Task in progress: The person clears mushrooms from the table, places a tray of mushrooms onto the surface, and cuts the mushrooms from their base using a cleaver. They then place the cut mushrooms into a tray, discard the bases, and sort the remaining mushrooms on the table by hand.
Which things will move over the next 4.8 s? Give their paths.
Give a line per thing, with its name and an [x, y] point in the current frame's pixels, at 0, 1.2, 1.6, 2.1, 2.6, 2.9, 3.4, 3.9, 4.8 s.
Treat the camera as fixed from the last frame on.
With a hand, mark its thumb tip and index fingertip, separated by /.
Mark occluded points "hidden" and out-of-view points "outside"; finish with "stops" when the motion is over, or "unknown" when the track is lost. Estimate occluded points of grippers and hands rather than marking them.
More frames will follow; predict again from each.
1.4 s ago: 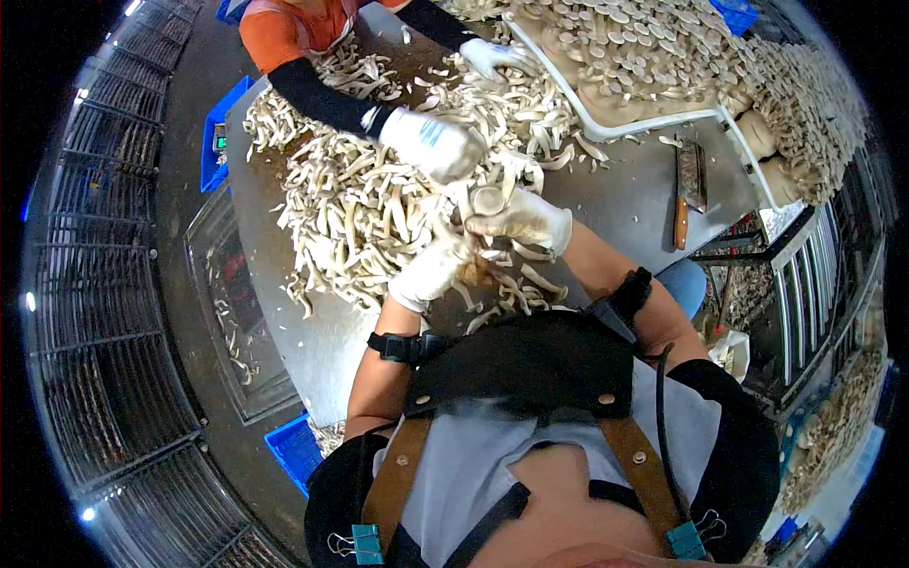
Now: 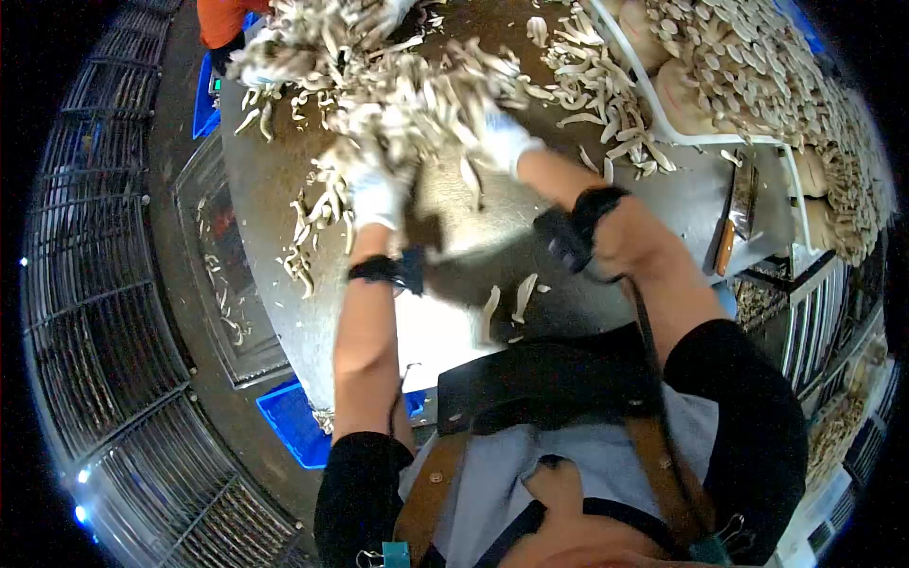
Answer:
cleaver with wooden handle: [740, 207] [740, 208] [742, 258] [750, 251] [806, 249] [805, 220] [771, 201] [759, 202] hidden
white tray of mushroom bottles: [717, 68] [717, 68] [717, 68] [720, 32] [682, 59] [626, 126] [609, 154] [644, 215] [659, 253]
pile of loose cut mushrooms: [405, 114] [382, 124] [352, 105] stops
left hand: [411, 161]/[362, 128] [476, 156]/[491, 135] [661, 211]/[675, 188] [775, 157]/[765, 138] [730, 193]/[720, 184] [557, 330]/[527, 321] [682, 285]/[679, 281] [705, 403]/[689, 380] [818, 358]/[799, 364]
right hand: [467, 139]/[465, 94] [710, 241]/[729, 239] [734, 308]/[738, 287] [744, 300]/[746, 273] [806, 288]/[806, 281] [814, 247]/[810, 234] [774, 162]/[763, 159] [745, 173]/[741, 177] unknown

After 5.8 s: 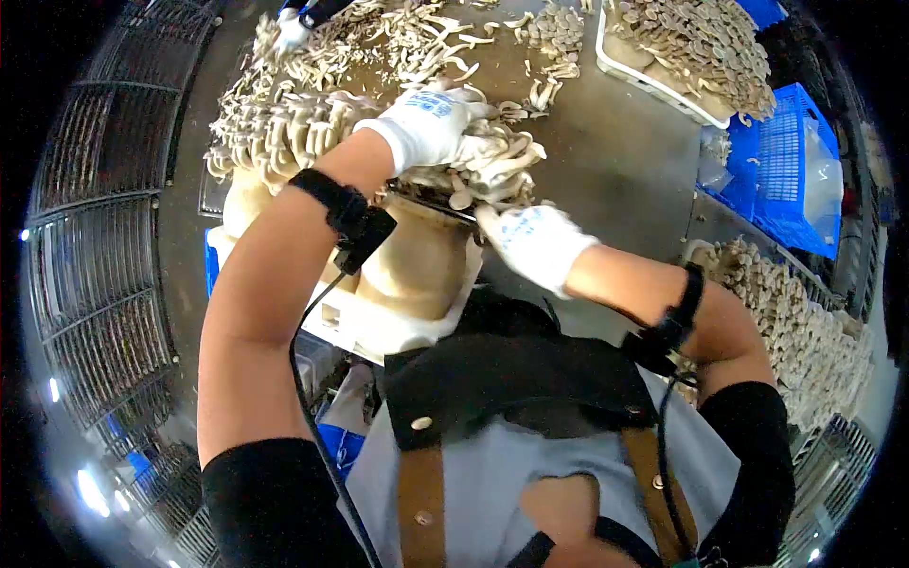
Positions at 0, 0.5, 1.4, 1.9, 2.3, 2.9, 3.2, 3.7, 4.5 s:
cleaver with wooden handle: [438, 207] [454, 208] [456, 209] [515, 144] [247, 307] [290, 223] hidden hidden [387, 156]
white tray of mushroom bottles: [362, 234] [362, 234] [345, 242] [333, 270] [333, 262] [326, 263] [326, 261] [328, 267] hidden
mushroom cluster: [483, 153] [499, 137] [490, 76] stops
mushroom cluster: [327, 131] [327, 131] [327, 131] [327, 131] [327, 131] [288, 174] [337, 135] [367, 97] hidden
mushroom cluster: hidden hidden hidden hidden hidden hidden hidden [379, 154] [412, 131]
left hand: [489, 143]/[489, 107] [504, 108]/[503, 78] [417, 266]/[413, 212] [416, 315]/[416, 260] [219, 309]/[215, 285] [285, 284]/[245, 261] [298, 298]/[252, 265] [289, 281]/[236, 237] unknown
right hand: [508, 226]/[497, 213] [499, 231]/[500, 216] [502, 224]/[497, 213] [558, 186]/[557, 165] [324, 302]/[308, 283] [343, 249]/[346, 222] [355, 217]/[364, 201] [381, 219]/[390, 216] [432, 184]/[424, 162]

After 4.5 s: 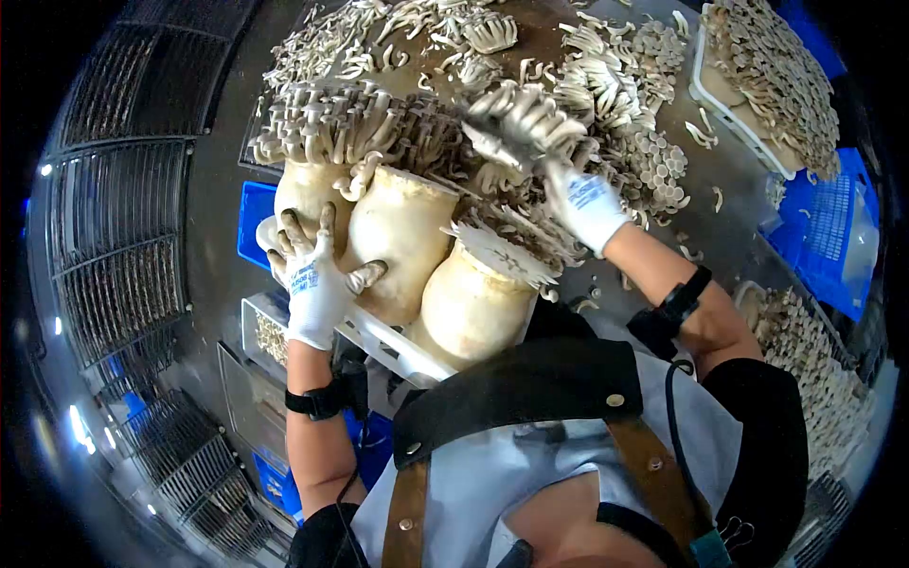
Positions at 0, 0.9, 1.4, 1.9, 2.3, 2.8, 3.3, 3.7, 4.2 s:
cleaver with wooden handle: [508, 143] [527, 128] [534, 122] hidden hidden hidden [339, 146] [399, 145] [371, 133]
mushroom cluster: [525, 121] [499, 69] hidden hidden hidden hidden hidden hidden hidden
mushroom cluster: [320, 125] [320, 125] [320, 125] [320, 125] [320, 125] [320, 125] [361, 111] [378, 97] [541, 51]
right hand: [552, 185]/[547, 160] [534, 196]/[526, 184] [564, 136]/[568, 125] [485, 219]/[477, 194] [346, 181]/[335, 168] [324, 172]/[332, 164] [348, 145]/[362, 144] [429, 143]/[420, 130] [437, 173]/[426, 144]

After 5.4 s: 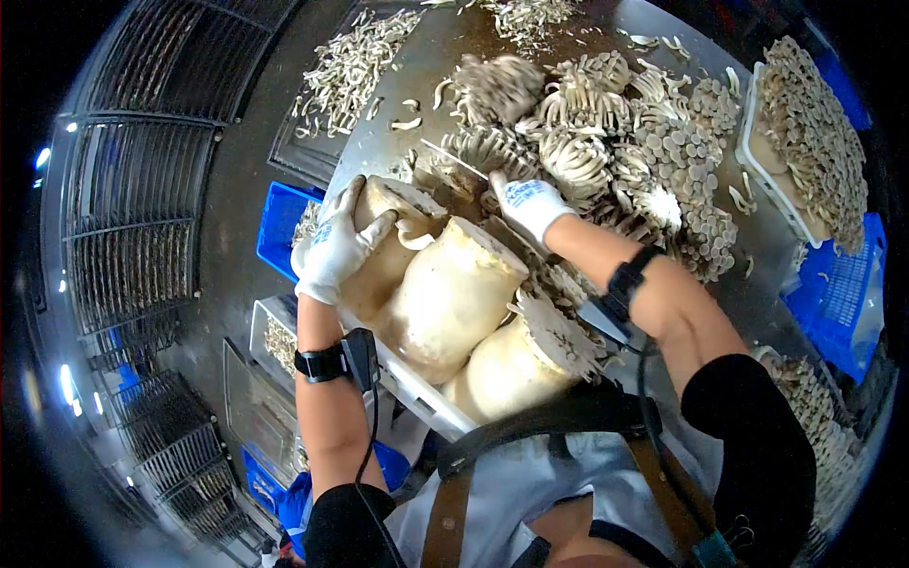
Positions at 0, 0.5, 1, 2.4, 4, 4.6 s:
cleaver with wooden handle: [460, 163] [540, 159] [606, 161] [655, 332] hidden [669, 348]
white tray of mushroom bottles: [452, 301] [448, 277] [478, 331] [545, 271] stops
left hand: [390, 215]/[357, 175] [393, 209]/[361, 170] [340, 293]/[285, 278] [403, 287]/[388, 278] [478, 142]/[485, 140] [556, 334]/[552, 298]
right hand: [505, 187]/[509, 179] [507, 186]/[503, 175] [621, 184]/[633, 163] [665, 369]/[676, 353] [609, 230]/[613, 209] [704, 264]/[698, 249]

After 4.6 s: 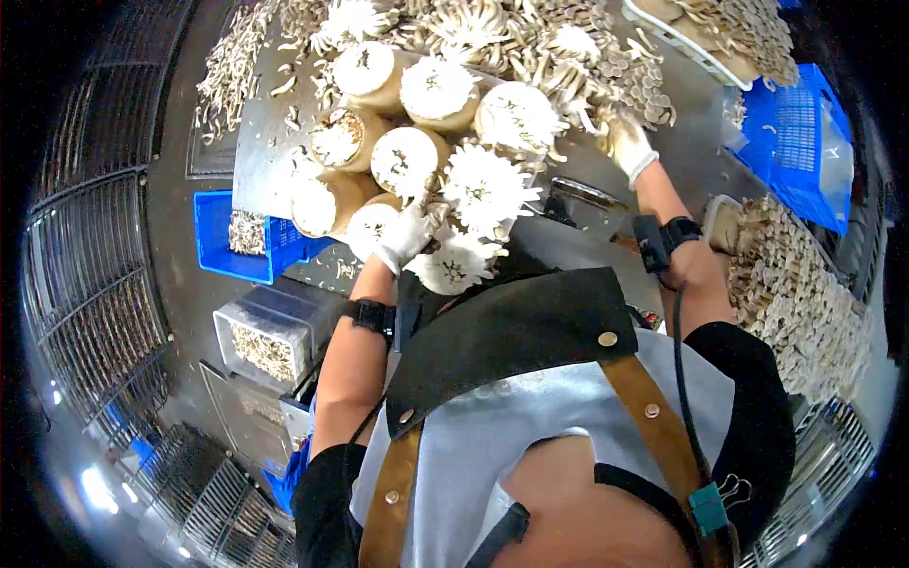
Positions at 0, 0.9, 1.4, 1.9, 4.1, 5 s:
handful of mushroom base scraps: [486, 189] [486, 189] [482, 157] [794, 114] hidden hidden
left hand: [447, 212]/[436, 180] [429, 213]/[435, 197] [485, 145]/[483, 136] [780, 106]/[787, 87] [677, 167]/[697, 150] [486, 231]/[471, 186]
right hand: [598, 101]/[587, 90] [554, 165]/[543, 166] [494, 138]/[488, 130] [813, 149]/[798, 135] [676, 182]/[676, 169] [492, 126]/[481, 107]

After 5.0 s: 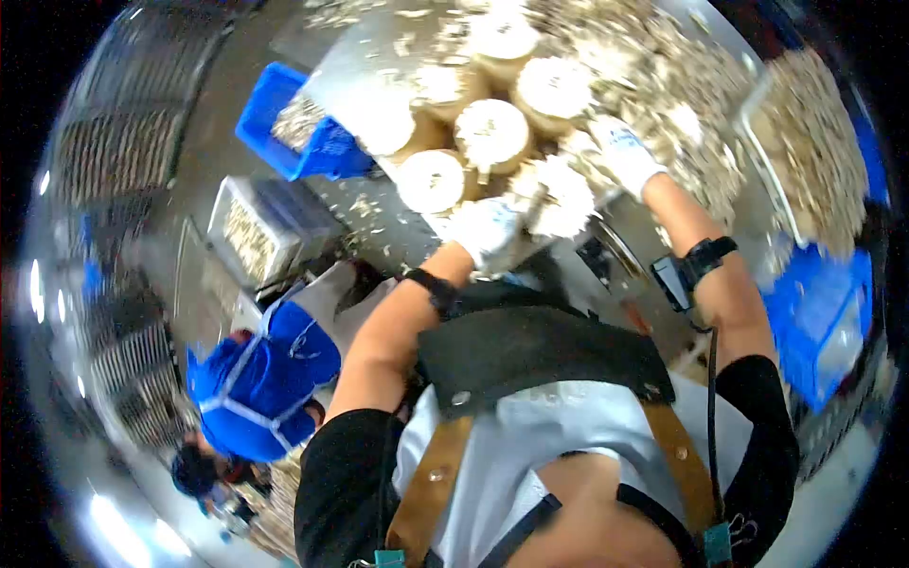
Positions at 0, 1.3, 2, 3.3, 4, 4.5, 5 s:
white tray of mushroom bottles: [486, 139] [486, 139] [486, 139] [640, 297] [520, 501] [552, 512] [600, 546]
left hand: [533, 231]/[541, 186] [610, 175]/[607, 167] [331, 124]/[318, 129] [584, 140]/[588, 123] [577, 509]/[587, 505] [568, 549]/[576, 550] [635, 348]/[621, 330]
right hand: [586, 148]/[586, 127] [529, 228]/[522, 228] [596, 258]/[582, 264] [614, 361]/[623, 356] [461, 417]/[466, 409] [509, 471]/[518, 467] [576, 448]/[576, 439]

